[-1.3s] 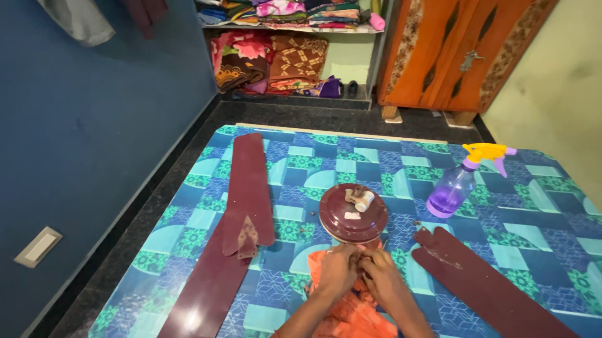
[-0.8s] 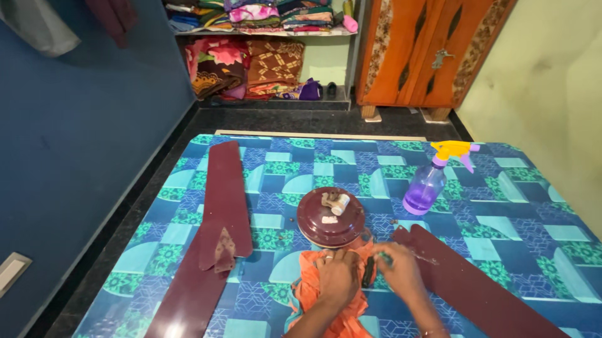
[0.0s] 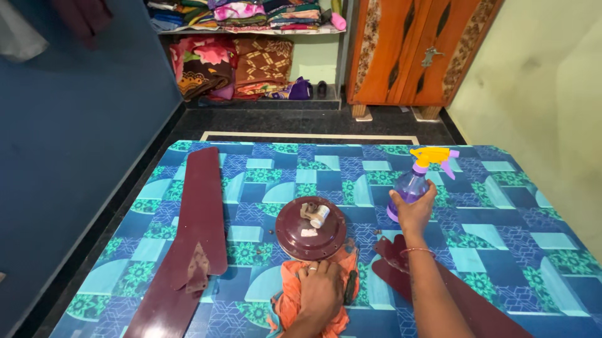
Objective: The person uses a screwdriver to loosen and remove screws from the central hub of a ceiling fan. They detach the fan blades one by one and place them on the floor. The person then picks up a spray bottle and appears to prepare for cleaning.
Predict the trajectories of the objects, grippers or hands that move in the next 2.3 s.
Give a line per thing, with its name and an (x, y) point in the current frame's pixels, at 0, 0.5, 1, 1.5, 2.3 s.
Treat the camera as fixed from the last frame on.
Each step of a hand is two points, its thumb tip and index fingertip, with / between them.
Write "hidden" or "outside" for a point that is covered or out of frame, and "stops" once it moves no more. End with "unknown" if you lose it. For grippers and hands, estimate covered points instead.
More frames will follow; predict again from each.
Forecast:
purple spray bottle with yellow trigger: (410, 190) (382, 216) (364, 273) (375, 282) (376, 298)
orange cloth: (310, 299) (310, 299) (310, 299) (303, 314) (258, 312)
left hand: (340, 279)/(339, 272) (339, 281)/(335, 264) (362, 313)/(347, 257) (352, 299)/(356, 265) (300, 298)/(309, 267)
right hand: (392, 193)/(430, 181) (370, 229)/(402, 196) (374, 275)/(372, 236) (373, 259)/(391, 225) (375, 282)/(395, 251)

